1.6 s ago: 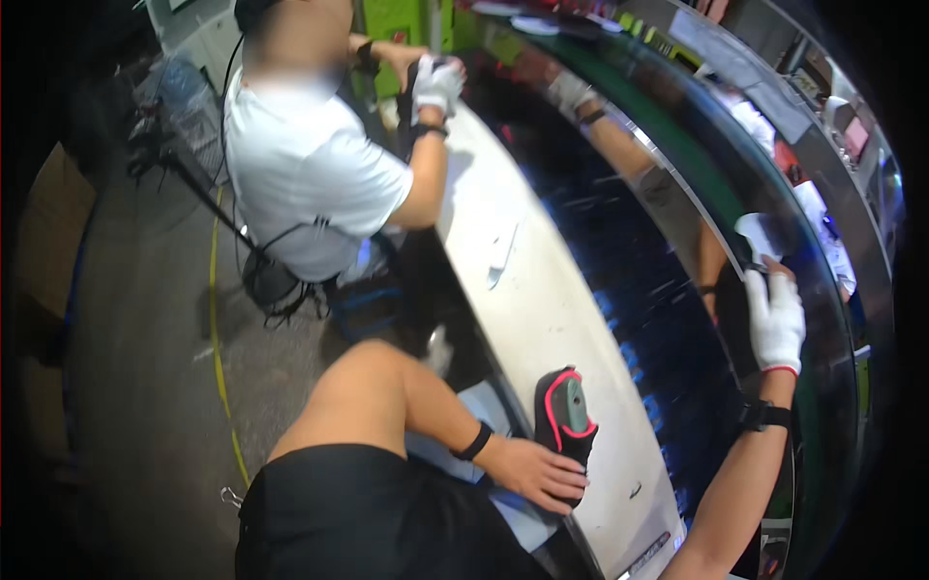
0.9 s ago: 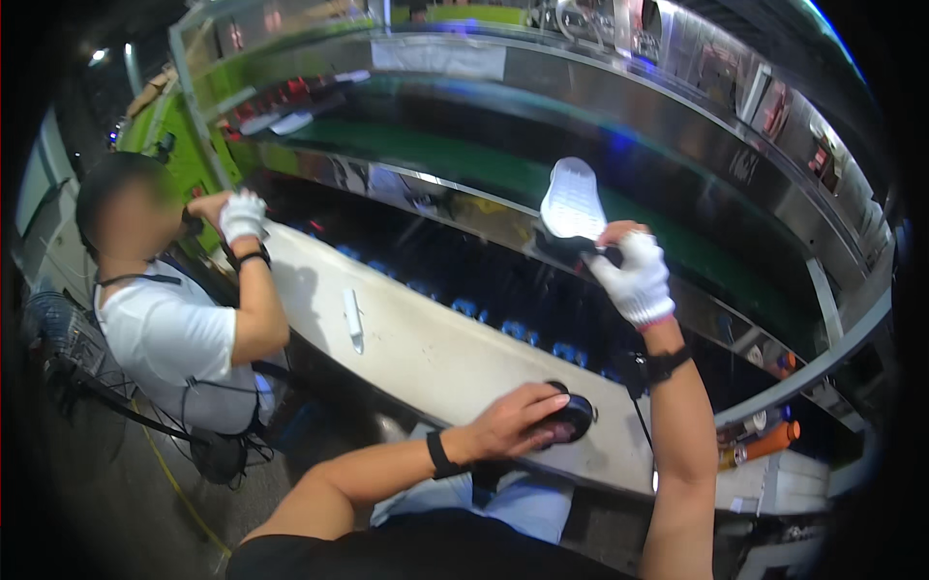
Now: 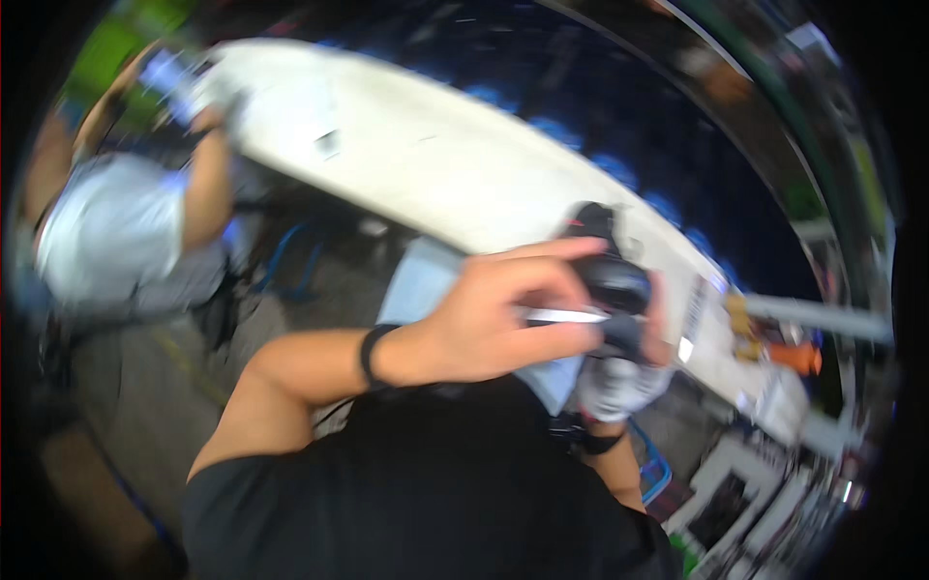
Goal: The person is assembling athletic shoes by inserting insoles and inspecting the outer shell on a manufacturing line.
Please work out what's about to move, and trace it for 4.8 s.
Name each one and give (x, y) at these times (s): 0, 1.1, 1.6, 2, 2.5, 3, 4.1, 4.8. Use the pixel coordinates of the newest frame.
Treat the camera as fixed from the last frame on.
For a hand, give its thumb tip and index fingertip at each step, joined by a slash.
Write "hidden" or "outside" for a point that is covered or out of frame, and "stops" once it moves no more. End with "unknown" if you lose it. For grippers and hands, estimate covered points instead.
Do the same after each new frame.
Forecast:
black shoe upper with red trim: (602, 264) (588, 269) (546, 260) (500, 250) (474, 223) (585, 271) (625, 297) (614, 214)
white and black shoe sole: (602, 326) (568, 329) (505, 316) (481, 295) (453, 258) (573, 304) (613, 338) (659, 232)
left hand: (583, 343)/(570, 315) (559, 330)/(517, 298) (515, 368)/(552, 236) (454, 310)/(481, 232) (420, 271)/(430, 199) (548, 318)/(571, 245) (558, 298)/(562, 271) (583, 261)/(628, 173)
right hand: (617, 346)/(615, 327) (560, 350)/(603, 346) (507, 328)/(540, 317) (517, 311)/(542, 298) (473, 274)/(512, 238) (556, 315)/(619, 276) (652, 365)/(685, 341) (624, 259)/(674, 162)

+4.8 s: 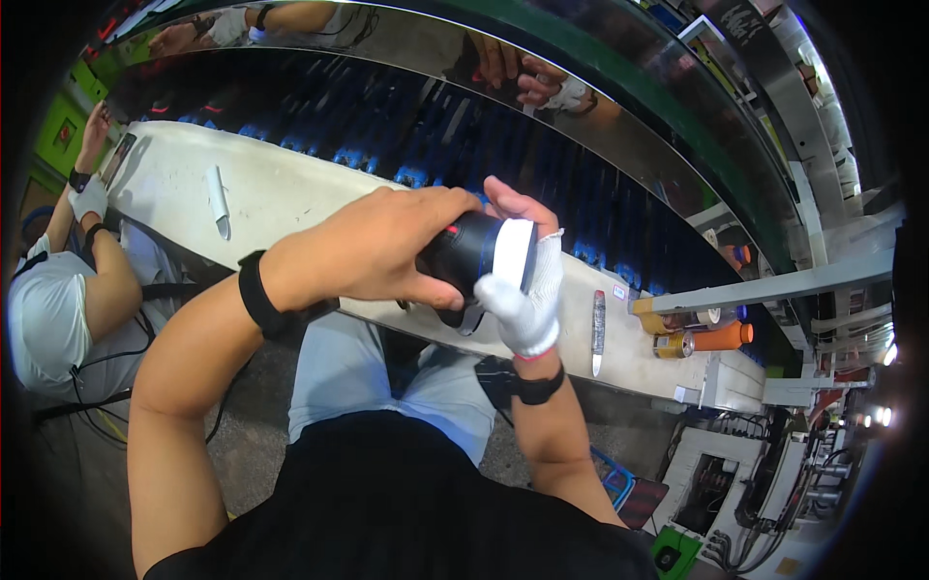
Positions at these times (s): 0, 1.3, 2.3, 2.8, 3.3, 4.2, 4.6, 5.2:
black shoe upper with red trim: (462, 254) (502, 306) (373, 297) (428, 284) (889, 237) hidden hidden hidden
white and black shoe sole: (511, 261) (522, 362) (365, 354) (423, 337) (852, 220) hidden hidden hidden
left hand: (444, 304)/(474, 212) (443, 345)/(518, 278) (348, 371)/(369, 291) (408, 362)/(395, 262) (408, 9)/outside outside outside outside
right hand: (469, 295)/(518, 190) (480, 403)/(559, 305) (414, 299)/(421, 277) (535, 340)/(493, 293) (855, 305)/(863, 361) (611, 53)/(632, 73) (617, 73)/(639, 82) (202, 363)/(184, 352)

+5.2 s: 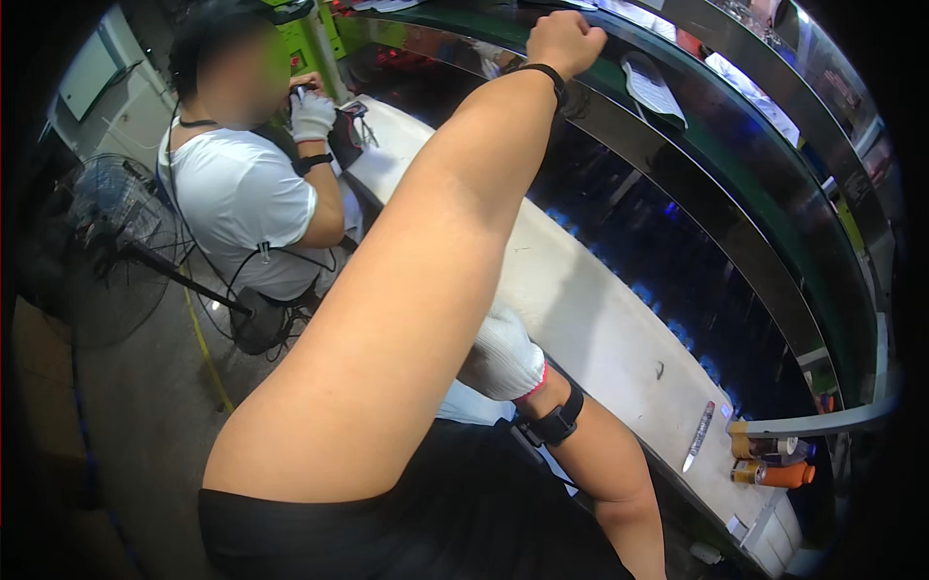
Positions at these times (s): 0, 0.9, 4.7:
left hand: (597, 36)/(586, 37) (647, 67)/(633, 66) (415, 188)/(430, 168)
right hand: (439, 311)/(413, 296) (475, 348)/(435, 341) (604, 537)/(606, 538)

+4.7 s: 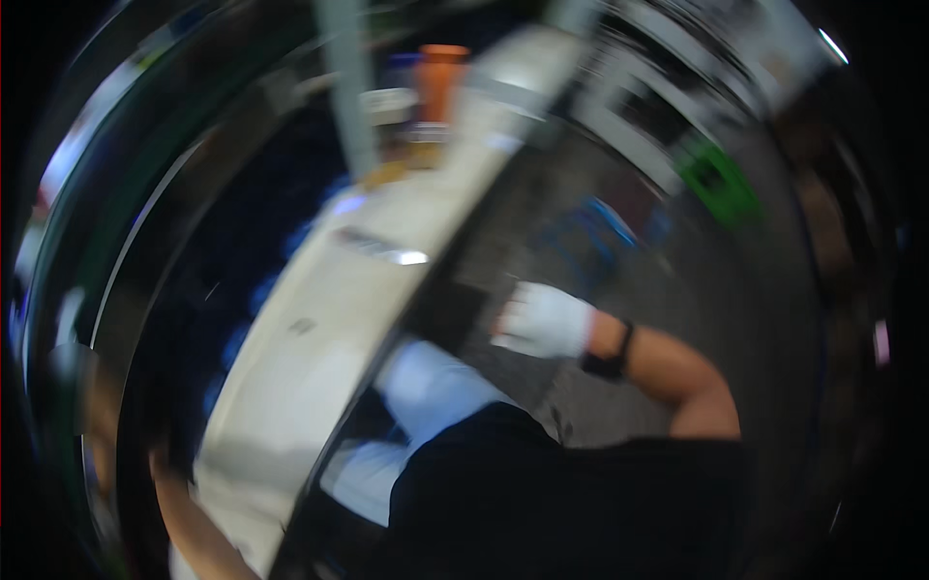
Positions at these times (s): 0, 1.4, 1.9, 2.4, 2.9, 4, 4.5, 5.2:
black shoe upper with red trim: hidden (279, 429) (275, 421) (291, 410) (296, 416) (289, 453) (294, 458) (309, 397)
white and black shoe sole: hidden (75, 298) (85, 298) (316, 371) (328, 449) (311, 479) (321, 480) (322, 436)
left hand: (230, 553)/(209, 540) (343, 403)/(305, 378) (285, 417)/(247, 418) (312, 432)/(289, 436) (346, 452)/(320, 463) (318, 498)/(263, 481) (326, 503)/(273, 495) (361, 417)/(322, 432)
right hand: (500, 346)/(503, 336) (91, 329)/(86, 292) (134, 264)/(134, 239) (346, 302)/(335, 284) (355, 445)/(349, 411) (354, 443)/(337, 420) (345, 431)/(335, 407) (354, 438)/(311, 381)

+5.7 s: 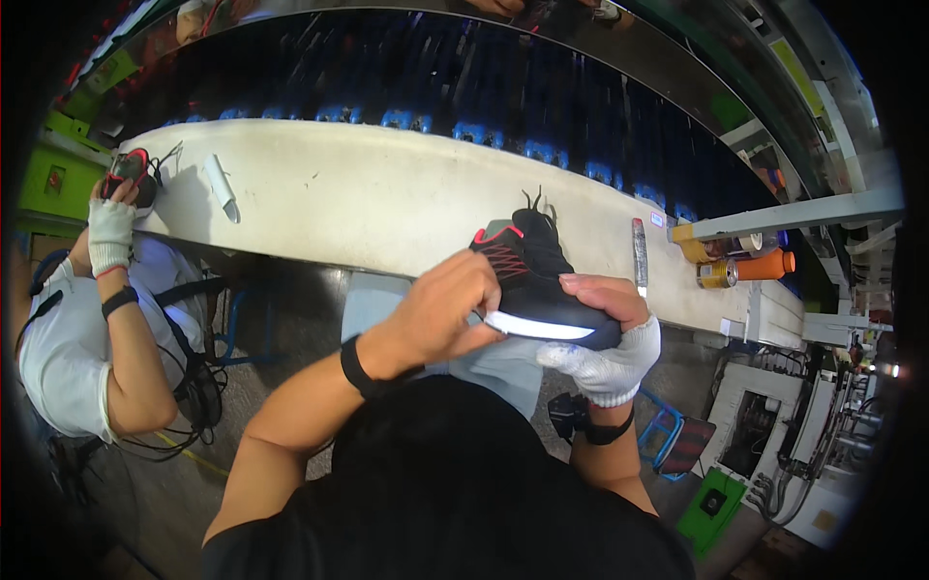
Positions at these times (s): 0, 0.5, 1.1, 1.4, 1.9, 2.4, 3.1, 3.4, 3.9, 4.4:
black shoe upper with red trim: (540, 278) (535, 267) (456, 224) (481, 202) (560, 232) (596, 282) (626, 294) (452, 248) (443, 258) (439, 249)
white and black shoe sole: (537, 328) (532, 311) (519, 230) (554, 216) (600, 240) (615, 294) (557, 330) (424, 304) (421, 322) (439, 298)
left hand: (505, 330)/(488, 305) (438, 279)/(450, 256) (444, 272)/(470, 165) (462, 245)/(493, 143) (531, 266)/(572, 184) (544, 321)/(608, 249) (448, 359)/(486, 231) (398, 336)/(408, 221) (408, 333)/(400, 262) (399, 329)/(359, 249)
right hand: (526, 353)/(581, 291) (573, 340)/(614, 287) (497, 323)/(529, 149) (584, 212)/(591, 147) (630, 251)/(618, 164) (633, 291)/(636, 270) (473, 308)/(507, 282) (437, 314)/(465, 303) (434, 319)/(448, 215) (547, 279)/(535, 236)

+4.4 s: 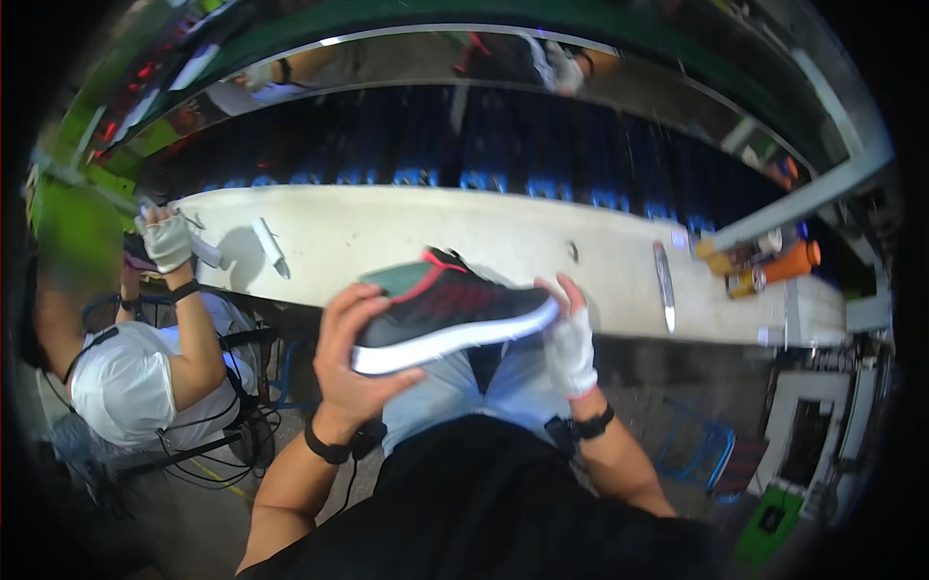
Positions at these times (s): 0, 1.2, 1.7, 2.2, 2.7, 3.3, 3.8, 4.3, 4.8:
black shoe upper with red trim: hidden hidden hidden hidden hidden hidden (467, 211) (457, 262) (451, 259)
white and black shoe sole: hidden (204, 24) (229, 36) outside outside outside (560, 7) (579, 4) (580, 3)
left hand: (425, 370)/(386, 303) (356, 146)/(356, 119) (222, 76)/(206, 69) (328, 34)/(335, 25) (388, 124)/(389, 118) (323, 130)/(317, 126) (436, 229)/(436, 182) (539, 338)/(547, 317) (526, 323)/(530, 309)
right hand: (566, 317)/(556, 277) (593, 12)/(614, 8) (593, 14)/(617, 24) (572, 26)/(606, 18) (591, 67)/(610, 24) (586, 59)/(600, 16) (597, 37)/(613, 11) (616, 33)/(620, 11) (627, 38)/(628, 19)

